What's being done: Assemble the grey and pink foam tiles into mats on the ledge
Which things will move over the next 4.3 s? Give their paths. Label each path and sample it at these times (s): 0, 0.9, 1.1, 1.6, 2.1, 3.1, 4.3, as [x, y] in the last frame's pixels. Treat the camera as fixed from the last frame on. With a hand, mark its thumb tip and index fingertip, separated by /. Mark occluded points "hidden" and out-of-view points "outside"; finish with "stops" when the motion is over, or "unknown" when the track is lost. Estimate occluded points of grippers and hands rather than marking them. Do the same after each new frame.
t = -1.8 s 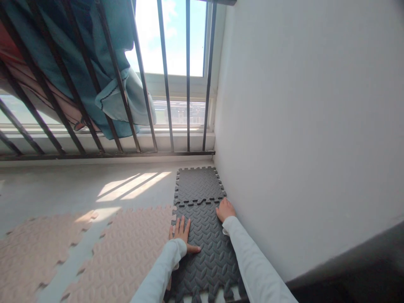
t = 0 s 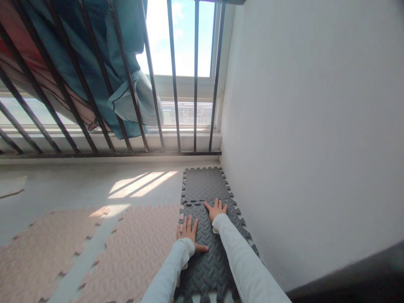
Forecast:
right hand: [211, 210]/[205, 203] [196, 211]/[193, 203] [193, 212]/[189, 203] [192, 211]/[189, 204] [190, 211]/[186, 204] [190, 213]/[189, 203] [191, 212]/[190, 204]

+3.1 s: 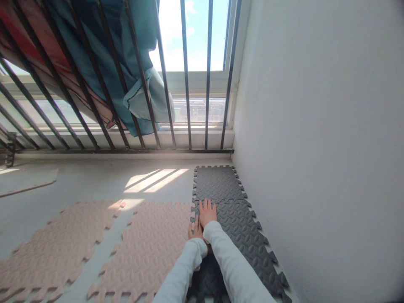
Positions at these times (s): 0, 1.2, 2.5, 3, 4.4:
pink foam tile: [66, 238] [66, 238] [42, 253] [44, 253] [170, 182]
left hand: [212, 245]/[208, 223] [211, 240]/[207, 222] [60, 285]/[65, 281] [67, 275]/[63, 287] [192, 195]/[192, 195]
right hand: [201, 211]/[200, 202] [202, 211]/[202, 202] [231, 255]/[237, 238] [227, 254]/[235, 236] [225, 256]/[234, 239]

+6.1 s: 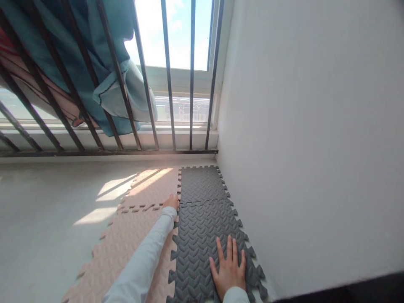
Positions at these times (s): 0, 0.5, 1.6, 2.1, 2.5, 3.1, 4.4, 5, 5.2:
left hand: [177, 201]/[178, 199] [177, 201]/[178, 200] [172, 212]/[174, 205] [170, 212]/[168, 207] [167, 205]/[166, 207] [168, 206]/[167, 205] [162, 212]/[159, 207] [150, 215]/[146, 207] [146, 215]/[139, 208]

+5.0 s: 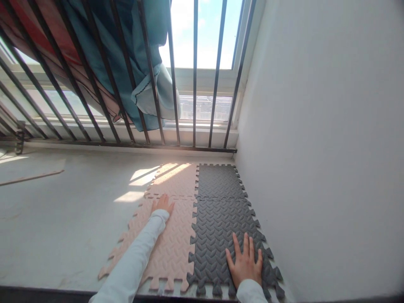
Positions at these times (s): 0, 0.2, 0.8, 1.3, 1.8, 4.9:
left hand: [171, 203]/[168, 196] [168, 202]/[162, 196] [157, 200]/[152, 195] [168, 196]/[163, 190] [199, 193]/[198, 187] [201, 173]/[199, 165]

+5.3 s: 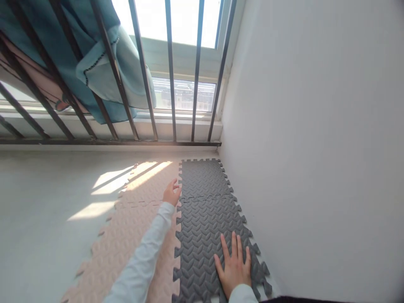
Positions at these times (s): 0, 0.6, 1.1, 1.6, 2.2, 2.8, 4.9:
pink foam tile: [133, 247] [133, 247] [138, 245] [138, 246] [139, 243] [139, 244] [126, 269]
left hand: [178, 188]/[177, 179] [156, 294]/[155, 266] [149, 297]/[157, 267] outside/[158, 265] [150, 302]/[159, 264] outside/[155, 267] unknown
right hand: [214, 255]/[222, 236] [215, 259]/[220, 240] [187, 256]/[190, 237] [168, 218]/[174, 200] [163, 211]/[167, 204] [173, 212]/[179, 200] unknown

